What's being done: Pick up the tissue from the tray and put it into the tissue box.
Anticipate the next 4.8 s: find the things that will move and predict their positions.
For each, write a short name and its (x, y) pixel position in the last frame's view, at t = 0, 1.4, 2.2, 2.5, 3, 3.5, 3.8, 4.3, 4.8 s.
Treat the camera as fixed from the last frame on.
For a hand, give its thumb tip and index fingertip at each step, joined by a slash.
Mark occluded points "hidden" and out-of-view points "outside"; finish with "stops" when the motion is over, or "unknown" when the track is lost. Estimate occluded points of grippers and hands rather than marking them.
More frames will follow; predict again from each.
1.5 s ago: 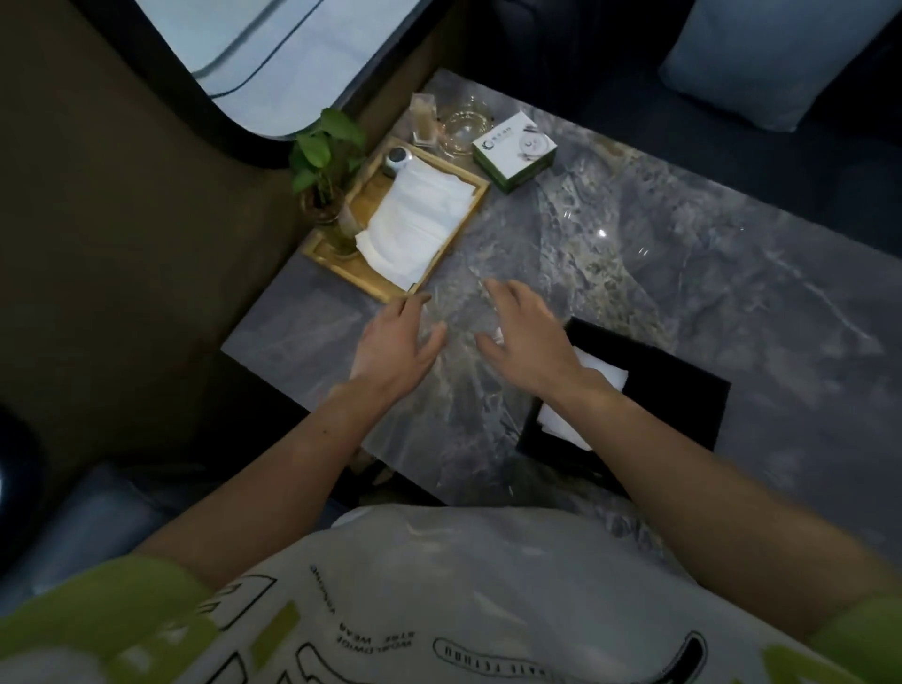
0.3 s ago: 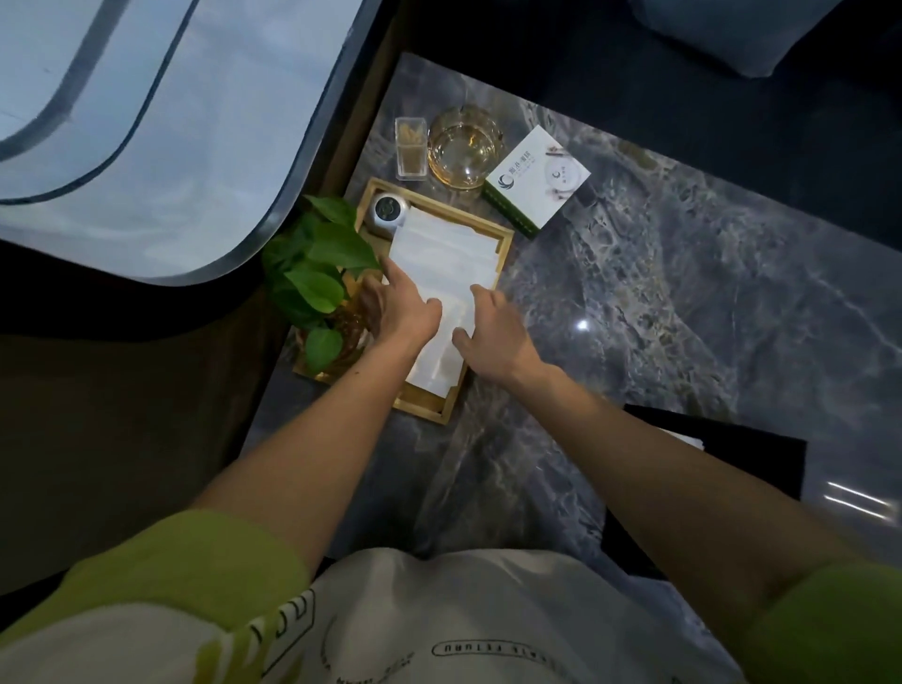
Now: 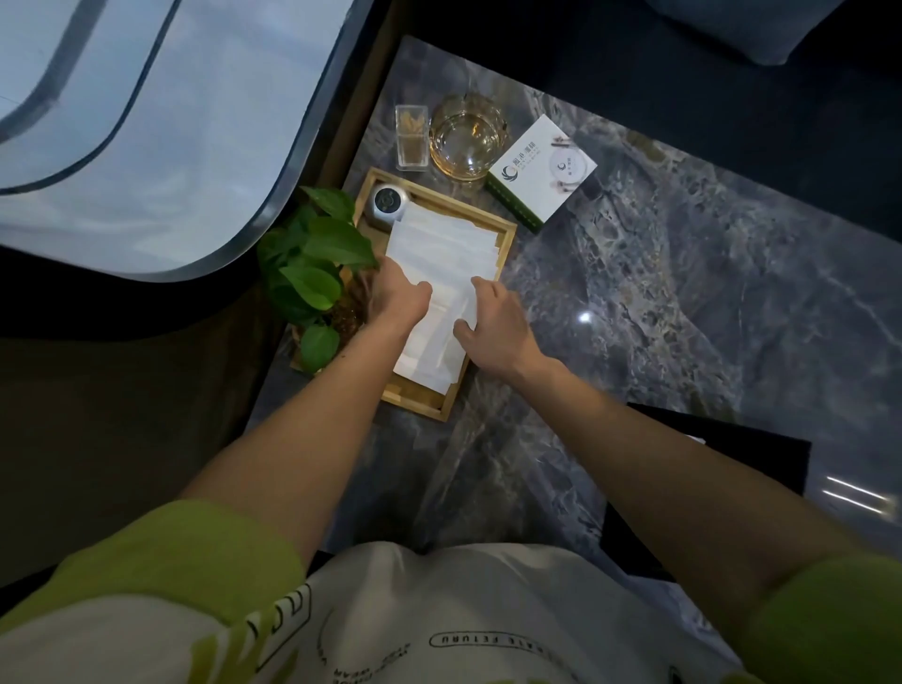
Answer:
stack of white tissues: (443, 289) (596, 442) (758, 541) (833, 585) (882, 679) (837, 637) (841, 638) (755, 568) (722, 525)
left hand: (420, 285)/(380, 258) (572, 441)/(580, 387) (676, 498)/(673, 462) (698, 524)/(733, 496) (809, 566)/(821, 546) (800, 573)/(818, 531) (788, 561)/(827, 529) (689, 524)/(708, 535) (676, 521)/(672, 484)
right hand: (459, 320)/(475, 284) (620, 437)/(629, 391) (767, 542)/(778, 494) (826, 570)/(863, 564) (859, 572)/outside (822, 566)/(830, 519) (820, 561)/(823, 521) (754, 514)/(762, 490) (726, 502)/(738, 457)

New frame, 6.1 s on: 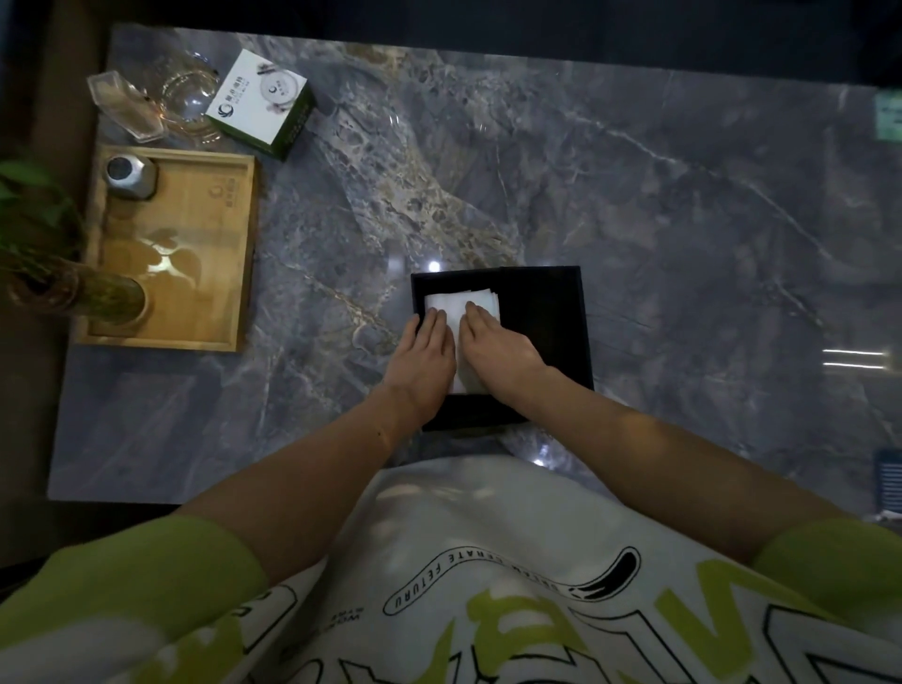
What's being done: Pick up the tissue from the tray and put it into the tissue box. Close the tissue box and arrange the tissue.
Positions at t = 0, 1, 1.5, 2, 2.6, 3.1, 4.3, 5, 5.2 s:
black tissue box: (505, 344) (505, 344) (505, 348) (512, 349) (466, 351) (463, 349) (461, 349) (446, 326) (438, 334)
left hand: (442, 366)/(446, 314) (447, 369)/(455, 318) (432, 332)/(425, 325) (398, 323)/(433, 320) (385, 326)/(420, 331) (379, 331)/(418, 340) (409, 324)/(440, 338) (384, 314)/(402, 328) (371, 307)/(412, 316)
right hand: (479, 345)/(466, 305) (486, 351)/(471, 305) (576, 343)/(578, 338) (600, 351)/(584, 337) (492, 360)/(504, 331) (481, 366)/(506, 342) (485, 328)/(492, 333) (519, 296)/(490, 300) (492, 305)/(464, 312)

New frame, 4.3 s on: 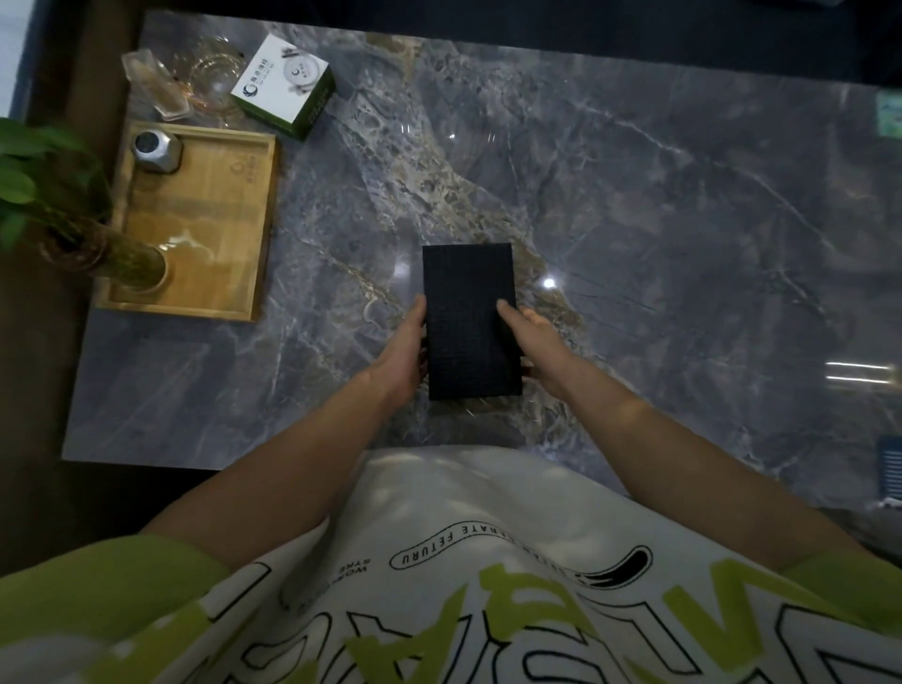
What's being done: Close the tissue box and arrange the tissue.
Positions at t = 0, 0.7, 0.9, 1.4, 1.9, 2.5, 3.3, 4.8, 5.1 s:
stack of white tissues: hidden hidden hidden (401, 305) (318, 368) (288, 377) (296, 366) (254, 384) (249, 385)
black tissue box: (471, 320) (457, 291) (450, 298) (410, 333) (315, 372) (284, 379) (283, 376) (274, 385) (274, 385)
left hand: (421, 293)/(450, 310) (399, 278)/(415, 290) (386, 270)/(425, 281) (359, 351)/(369, 306) (291, 386)/(266, 358) (270, 395)/(242, 366) (274, 396)/(246, 366) (238, 373)/(235, 369) (240, 390)/(227, 378)
right hand: (495, 300)/(500, 309) (529, 263)/(500, 271) (503, 271)/(475, 276) (435, 305)/(434, 291) (351, 373)/(349, 338) (282, 376)/(297, 361) (292, 365)/(305, 360) (259, 354)/(249, 337) (274, 346)/(273, 327)

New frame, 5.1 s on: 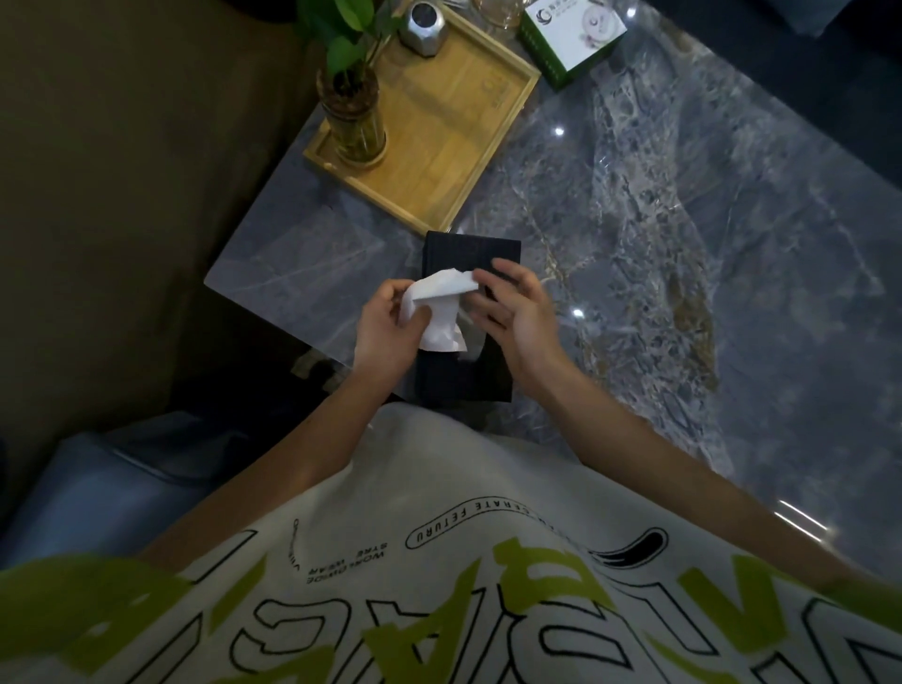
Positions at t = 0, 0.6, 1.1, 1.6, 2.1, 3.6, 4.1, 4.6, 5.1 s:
stack of white tissues: (441, 307) (446, 306) (431, 305) (430, 304) (405, 294) (270, 226) (239, 200) (228, 192) (223, 190)
black tissue box: (468, 320) (471, 319) (470, 318) (469, 318) (442, 312) (302, 250) (270, 231) (255, 222) (258, 222)
left hand: (426, 307)/(419, 289) (441, 282)/(431, 280) (414, 275)/(398, 265) (380, 269)/(424, 276) (345, 254)/(392, 261) (184, 293)/(229, 303) (152, 284)/(214, 288) (144, 283)/(199, 282) (198, 277)/(215, 278)
right hand: (489, 284)/(489, 264) (515, 308)/(518, 282) (508, 314)/(512, 291) (506, 302)/(505, 295) (484, 297)/(472, 302) (357, 231)/(364, 241) (316, 205)/(326, 221) (303, 197)/(306, 211) (325, 220)/(336, 232)

